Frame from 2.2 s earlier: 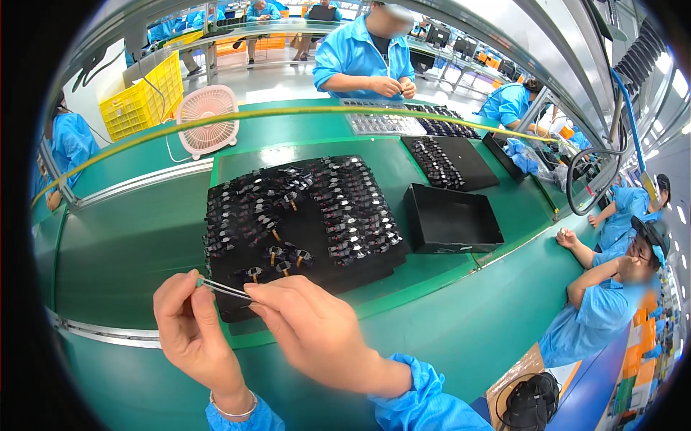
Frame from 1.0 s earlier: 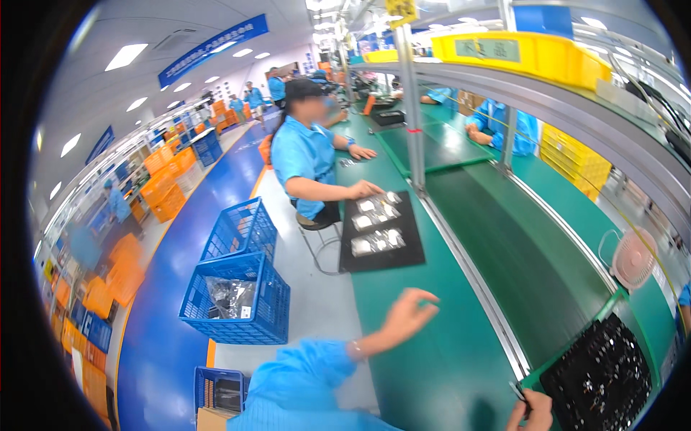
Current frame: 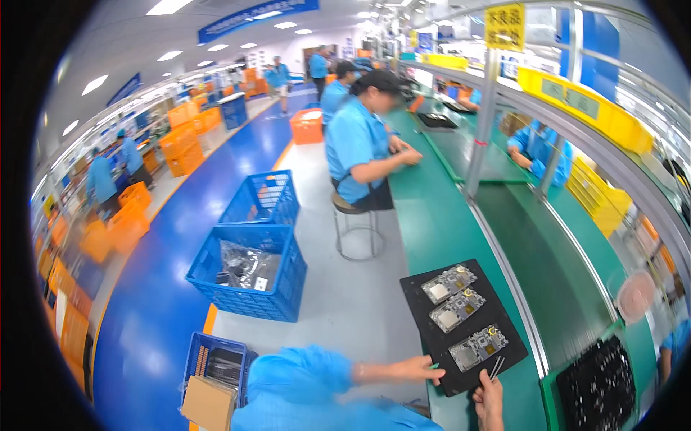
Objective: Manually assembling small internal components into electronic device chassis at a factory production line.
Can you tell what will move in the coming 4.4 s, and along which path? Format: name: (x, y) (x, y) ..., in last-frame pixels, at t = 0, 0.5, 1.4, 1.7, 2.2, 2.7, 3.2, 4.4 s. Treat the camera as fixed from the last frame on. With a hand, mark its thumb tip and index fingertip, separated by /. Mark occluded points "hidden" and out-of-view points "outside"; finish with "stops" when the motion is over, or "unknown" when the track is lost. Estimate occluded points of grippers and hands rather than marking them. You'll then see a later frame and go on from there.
metal tweezers: (496, 369) outside outside outside (525, 414) (525, 410) stops
black foam mat: (462, 325) outside outside stops
circuit board: (449, 283) (499, 397) (505, 410) stops
circuit board: (457, 309) (499, 426) outside stops
circuit board: (478, 347) outside outside stops
small black component with flex cable: (592, 378) (592, 378) (592, 378) (580, 382) (533, 391) stops
small green stick tool: (435, 366) hidden hidden (574, 370) (526, 376) (527, 383) (525, 386) (513, 398)
left hand: (444, 368)/(437, 364) (477, 403)/(493, 381) (586, 370)/(590, 363) (573, 378)/(575, 372) (526, 387)/(529, 384) (527, 391)/(530, 388) (524, 393)/(528, 390) (505, 401)/(513, 395)
right hand: (483, 369)/(487, 377) outside outside outside (525, 420)/(527, 417) stops

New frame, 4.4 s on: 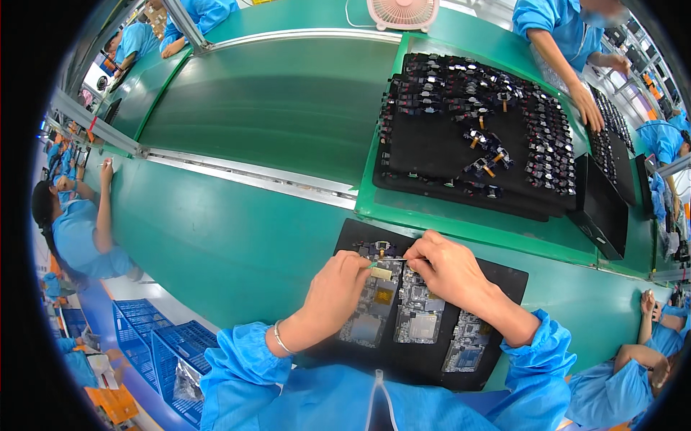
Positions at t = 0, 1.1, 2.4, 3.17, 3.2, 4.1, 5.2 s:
metal tweezers: (399, 259) (396, 260) (446, 294) (463, 262) (464, 262) (457, 263) (455, 264)
small black component with flex cable: (480, 166) (480, 166) (482, 167) (430, 247) (430, 246) (447, 253) (447, 254)
small green stick tool: (373, 265) hidden (459, 152) (409, 237) (409, 236) (437, 245) (436, 246)
left hand: (367, 277)/(365, 265) (365, 277)/(366, 268) (469, 168)/(456, 149) (416, 248)/(409, 237) (417, 249)/(410, 238) (432, 253)/(430, 242) (432, 255)/(429, 244)
right hand: (415, 263)/(415, 258) (412, 263)/(411, 259) (455, 302)/(455, 292) (482, 263)/(479, 257) (484, 266)/(481, 259) (470, 270)/(470, 264) (467, 270)/(467, 265)

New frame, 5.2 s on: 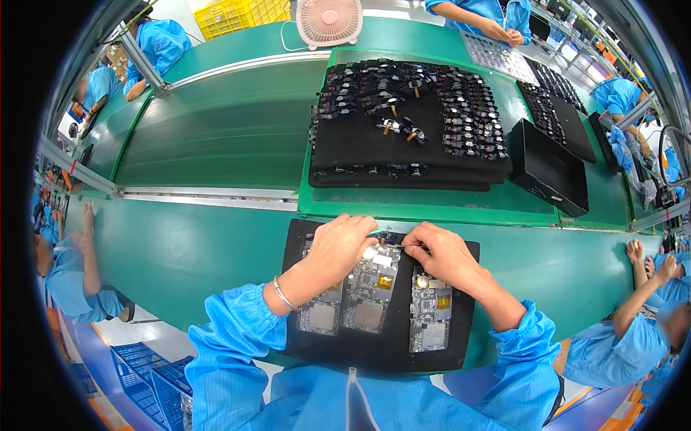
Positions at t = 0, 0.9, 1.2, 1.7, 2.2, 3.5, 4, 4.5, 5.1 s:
metal tweezers: (399, 246) (397, 248) (394, 248) (396, 246) (389, 273) (441, 266) (432, 272) stops
small black component with flex cable: (415, 133) (415, 133) (415, 133) (415, 133) (409, 136) (425, 253) (419, 262) stops
small green stick tool: (376, 232) hidden hidden hidden (404, 131) (413, 240) (410, 255) stops
left hand: (374, 241)/(369, 231) (369, 262)/(367, 252) (360, 268)/(366, 257) (364, 260)/(365, 252) (406, 140)/(409, 126) (418, 251)/(418, 243) (412, 264)/(412, 256) (411, 265)/(410, 254) (411, 269)/(408, 260)
right hand: (412, 250)/(412, 245) (408, 251)/(410, 248) (408, 252)/(409, 248) (409, 250)/(409, 246) (397, 278)/(399, 271) (451, 274)/(449, 266) (443, 275)/(443, 270) stops

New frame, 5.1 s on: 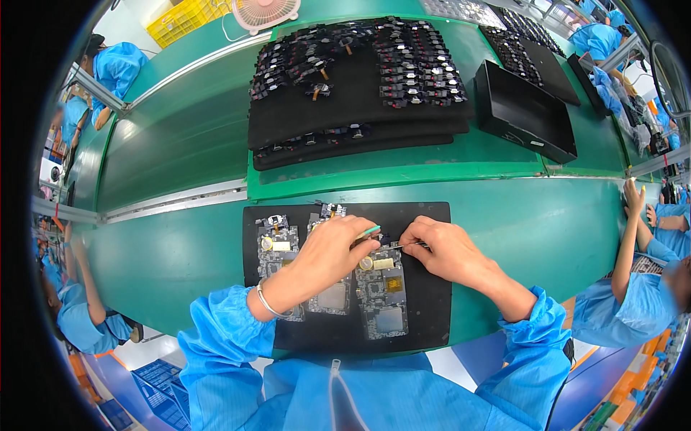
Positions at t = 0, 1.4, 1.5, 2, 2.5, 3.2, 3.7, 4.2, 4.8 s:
metal tweezers: (402, 245) (396, 249) (396, 248) (411, 251) (470, 259) (452, 214) (514, 201) (281, 239) (264, 255)
black foam mat: (348, 278) (348, 278) (348, 278) (348, 278) (397, 288) (651, 244) stops
circuit board: (280, 264) (280, 264) (280, 264) (280, 264) (317, 285) (607, 234) stops
circuit board: (329, 278) (329, 278) (329, 278) (329, 278) (373, 270) (615, 221) stops
circuit board: (381, 293) (381, 293) (381, 293) (381, 293) (426, 294) (621, 241) stops
small black component with flex cable: (275, 223) (275, 223) (275, 223) (275, 223) (300, 225) (506, 192) (506, 192) hidden hidden
small black component with flex cable: (331, 209) (331, 209) (331, 209) (331, 209) (357, 210) (541, 185) (541, 185) hidden hidden
small black component with flex cable: (380, 237) (379, 239) (379, 239) (379, 239) (411, 233) (567, 207) (567, 207) hidden hidden
small green stick tool: (369, 232) hidden hidden (359, 273) (262, 295) (401, 276) (350, 292) hidden hidden
left hand: (375, 245)/(371, 235) (364, 273)/(365, 263) (362, 275)/(367, 265) (359, 285)/(352, 272) (268, 306)/(273, 289) (401, 285)/(412, 281) (362, 302)/(371, 300) (401, 298)/(404, 318) (398, 327)/(400, 337)
right hand: (410, 247)/(410, 241) (412, 253)/(414, 248) (411, 250)/(412, 246) (419, 254)/(417, 246) (463, 278)/(474, 255) (453, 230)/(459, 216) (516, 212)/(520, 204) (289, 246)/(292, 235) (274, 259)/(276, 248)

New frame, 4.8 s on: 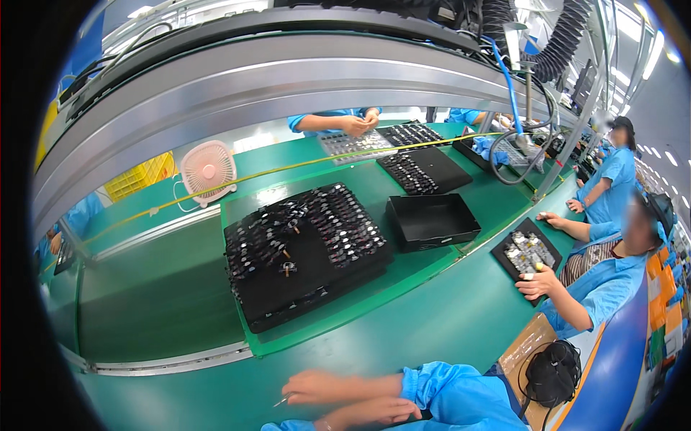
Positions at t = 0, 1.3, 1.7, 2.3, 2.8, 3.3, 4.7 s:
metal tweezers: (281, 402) (417, 244) (458, 229) (431, 236) (431, 224) (406, 218) (261, 397)
black open box: (432, 220) (422, 223) (415, 223) (396, 206) (394, 203) (391, 200) (375, 224)
left hand: (411, 411)/(417, 418) (413, 405)/(422, 410) (411, 400)/(420, 407) (409, 401)/(417, 407) (409, 402)/(418, 406) (412, 398)/(422, 403) (405, 362)/(414, 372)
right hand: (291, 403)/(288, 394) (423, 244)/(423, 240) (450, 230)/(458, 227) (419, 236)/(417, 239) (422, 226)/(426, 217) (404, 234)/(401, 224) (264, 396)/(258, 400)

